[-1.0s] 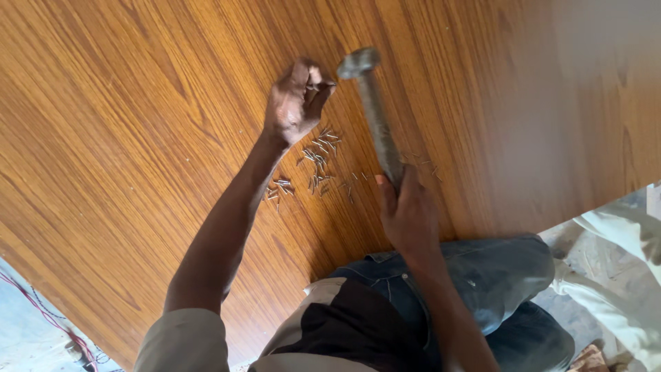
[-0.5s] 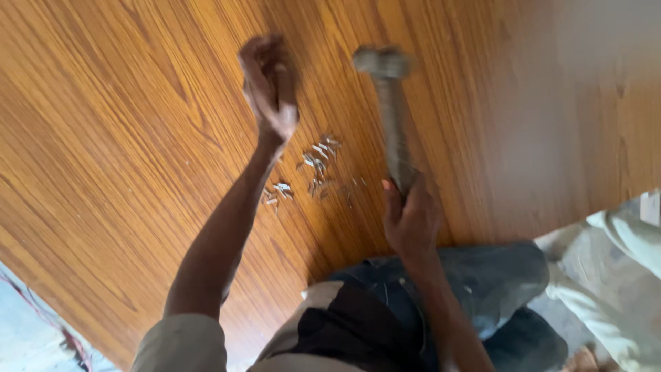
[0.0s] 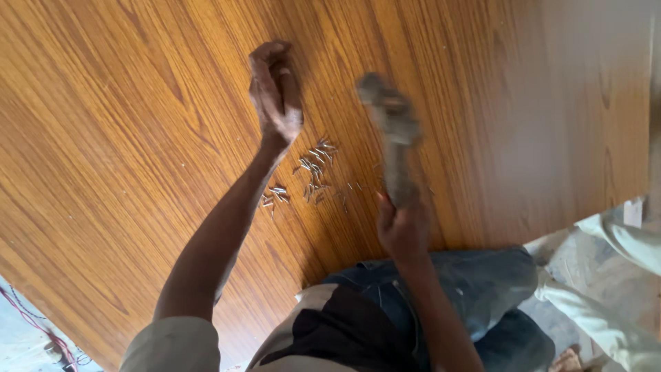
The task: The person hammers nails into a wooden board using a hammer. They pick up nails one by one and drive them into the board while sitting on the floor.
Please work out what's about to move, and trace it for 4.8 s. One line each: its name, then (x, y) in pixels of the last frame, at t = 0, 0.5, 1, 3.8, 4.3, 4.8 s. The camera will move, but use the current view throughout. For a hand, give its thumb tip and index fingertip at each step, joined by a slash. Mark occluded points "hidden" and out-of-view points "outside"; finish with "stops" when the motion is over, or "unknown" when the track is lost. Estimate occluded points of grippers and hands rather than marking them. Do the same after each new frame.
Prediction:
hammer with wooden handle: (396, 150) (393, 118) (512, 106) outside outside outside
left hand: (277, 66)/(280, 44) (277, 68)/(274, 45) (304, 230)/(239, 180) unknown
right hand: (378, 188)/(396, 179) (391, 170)/(403, 175) (409, 209)/(446, 161) outside outside outside

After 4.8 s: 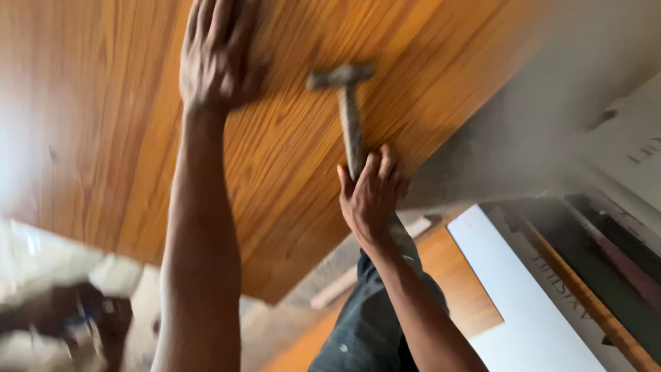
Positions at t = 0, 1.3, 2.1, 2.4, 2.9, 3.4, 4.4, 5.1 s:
hammer with wooden handle: (350, 124) (370, 152) (511, 188) (540, 167) (515, 97) (542, 112) (520, 108) (499, 83)
right hand: (346, 169)/(376, 154) (370, 185)/(365, 169) (464, 222)/(487, 200) (476, 196)/(503, 184) (466, 148)/(481, 153) (481, 148)/(518, 143) (472, 137)/(510, 133) (464, 125)/(490, 125)

